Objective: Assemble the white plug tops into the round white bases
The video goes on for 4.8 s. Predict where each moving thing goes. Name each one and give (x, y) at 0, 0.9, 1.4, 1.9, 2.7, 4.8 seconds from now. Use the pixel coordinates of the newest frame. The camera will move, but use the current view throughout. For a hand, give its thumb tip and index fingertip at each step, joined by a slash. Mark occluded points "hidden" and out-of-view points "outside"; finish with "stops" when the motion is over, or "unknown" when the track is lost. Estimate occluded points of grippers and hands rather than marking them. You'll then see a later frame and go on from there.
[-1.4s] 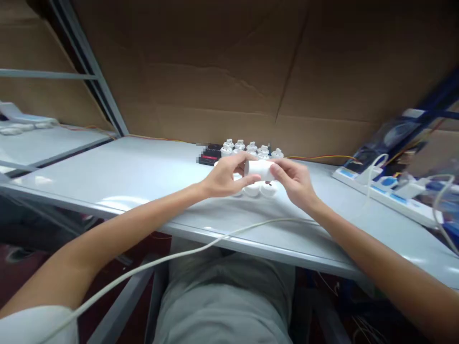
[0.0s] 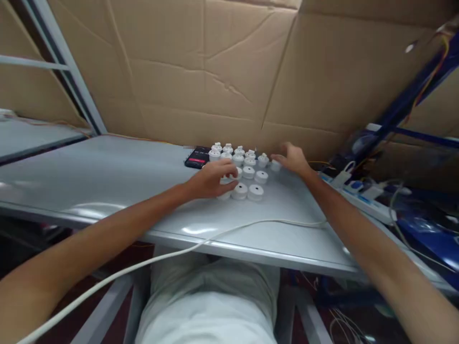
white plug top: (263, 161) (238, 170) (233, 170) (236, 173) (236, 175) (263, 161)
round white base: (261, 177) (262, 172) (263, 169) (250, 173) (250, 175) (264, 155)
left hand: (236, 182)/(234, 181) (245, 184)/(245, 158) (240, 179)/(237, 164) (241, 181)/(239, 168) (240, 183)/(243, 171) (239, 183)/(240, 177)
right hand: (272, 156)/(277, 148) (247, 165)/(248, 164) (258, 177)/(258, 158) (243, 187)/(250, 171) (246, 181)/(248, 169) (262, 155)/(261, 153)

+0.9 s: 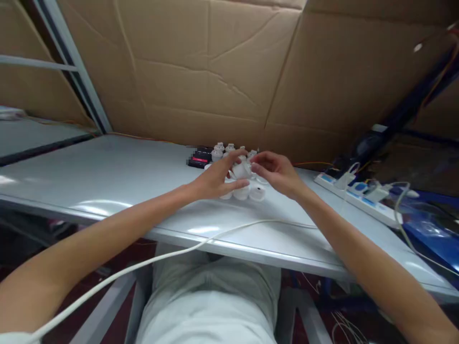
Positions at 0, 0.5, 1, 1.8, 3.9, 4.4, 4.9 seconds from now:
white plug top: (242, 169) (237, 169) (240, 172) (240, 174) (267, 162) stops
round white base: (266, 172) (266, 169) (253, 173) (254, 175) (268, 155) stops
left hand: (248, 184)/(249, 157) (243, 179)/(241, 163) (244, 181)/(242, 168) (243, 183)/(246, 171) (242, 182)/(243, 177) (242, 185)/(241, 181) (240, 186)/(239, 184)
right hand: (251, 165)/(252, 164) (261, 177)/(261, 158) (246, 187)/(253, 171) (250, 180)/(251, 169) (265, 156)/(265, 153) (263, 151)/(261, 145) (268, 156)/(266, 156)

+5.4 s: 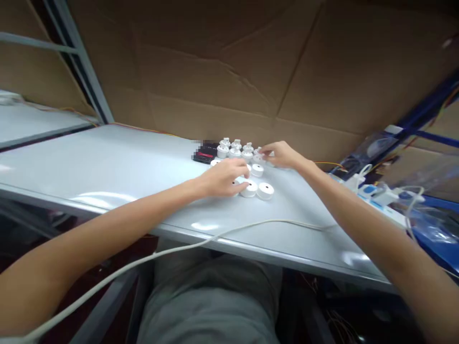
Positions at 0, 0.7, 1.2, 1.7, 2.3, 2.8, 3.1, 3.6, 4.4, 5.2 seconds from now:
white plug top: (259, 157) (245, 156) (247, 160) (249, 165) (249, 169) (249, 168) (249, 169) (249, 169) (249, 169) (289, 165)
round white base: (257, 170) (257, 170) (266, 162) (267, 167) (264, 170) (263, 171) (264, 171) (264, 171) (264, 170) (296, 161)
left hand: (247, 183)/(245, 182) (249, 169)/(246, 152) (253, 167)/(251, 157) (259, 173)/(250, 162) (261, 177)/(251, 167) (262, 172)/(249, 171) (263, 170)/(248, 171) (263, 173)/(250, 170) (262, 179)/(250, 168) (251, 178)/(253, 164)
right hand: (263, 157)/(258, 156) (258, 152)/(253, 154) (262, 172)/(264, 159) (260, 180)/(268, 164) (258, 184)/(267, 170) (260, 182)/(267, 172) (260, 183)/(268, 173) (259, 182)/(267, 170) (260, 182)/(262, 164) (289, 160)/(289, 153)

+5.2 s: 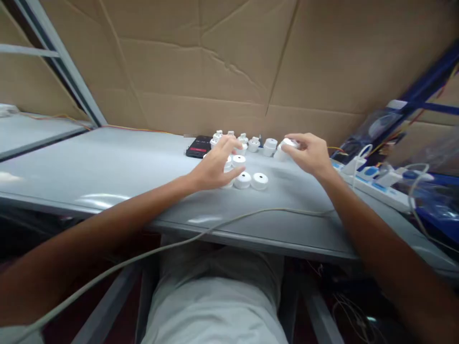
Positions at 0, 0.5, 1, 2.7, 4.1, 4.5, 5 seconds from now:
white plug top: (283, 153) (286, 163) stops
white plug top: (254, 144) (254, 144) (254, 144) (244, 159) hidden (249, 166) (272, 155)
round white base: (260, 181) (260, 181) (261, 182) (258, 155) (251, 165) (257, 165) (276, 151)
left hand: (242, 168)/(243, 154) (239, 166)/(238, 160) (234, 158)/(235, 157) (257, 119)/(252, 151) unknown
right hand: (282, 147)/(283, 141) (285, 156)/(297, 150) (257, 186)/(254, 179) (254, 165)/(254, 146) (251, 176)/(250, 160) (249, 153)/(253, 170) (269, 152)/(273, 144)

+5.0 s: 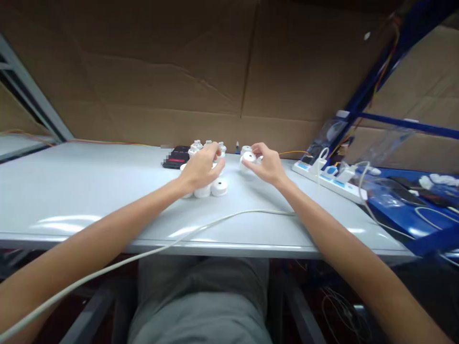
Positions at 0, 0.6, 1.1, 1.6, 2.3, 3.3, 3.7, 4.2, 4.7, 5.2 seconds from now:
white plug top: hidden hidden hidden (224, 156) (187, 164) (183, 162) (178, 162) (177, 164) (181, 165) (192, 160)
round white base: (219, 187) (219, 187) (222, 189) (240, 155) (230, 159) (228, 159) (225, 158) (229, 159) (229, 161) (231, 156)
left hand: (222, 160)/(221, 158) (216, 164)/(216, 164) (217, 158)/(217, 148) (228, 168)/(233, 149) (223, 171)/(219, 145) (224, 146)/(222, 158) (221, 142)/(221, 154) (222, 161)/(225, 152) (225, 158)/(225, 155) (228, 162)/(221, 154)
right hand: (243, 160)/(247, 151) (248, 161)/(245, 153) (219, 194)/(220, 190) (234, 160)/(239, 150) (227, 167)/(229, 151) (229, 170)/(228, 158) (229, 171)/(227, 162) (225, 169)/(234, 156) (229, 159)/(229, 160) (230, 158)/(237, 152)

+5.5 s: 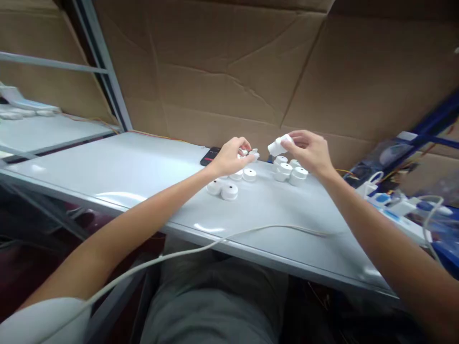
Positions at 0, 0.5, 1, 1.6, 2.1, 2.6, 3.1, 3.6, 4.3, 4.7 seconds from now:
white plug top: (275, 148) (262, 161) (263, 163) (263, 163) (263, 163) hidden hidden hidden hidden hidden
round white base: (285, 143) (268, 155) (267, 156) (265, 157) (265, 157) hidden hidden hidden hidden hidden
white plug top: (254, 155) (254, 155) (254, 155) (254, 148) (237, 141) (253, 157) (259, 159) (259, 162) (258, 165) (256, 167)
round white base: (249, 175) (249, 175) (249, 175) (249, 175) (250, 173) (271, 161) (272, 162) (271, 164) (270, 167) (267, 169)
left hand: (254, 157)/(250, 153) (247, 153)/(245, 152) (243, 154)/(243, 153) (248, 154)/(246, 147) (249, 134)/(236, 139) (260, 147)/(252, 154) (263, 169)/(260, 156) (264, 172)/(262, 157) (263, 175)/(259, 160) (256, 178)/(255, 164)
right hand: (280, 142)/(284, 141) (265, 156)/(267, 155) (262, 152)/(256, 147) (262, 140)/(257, 141) (248, 173)/(247, 166) (265, 172)/(276, 158) (265, 174)/(277, 163) (265, 176)/(276, 166) (263, 177)/(275, 167) (266, 170)/(273, 170)

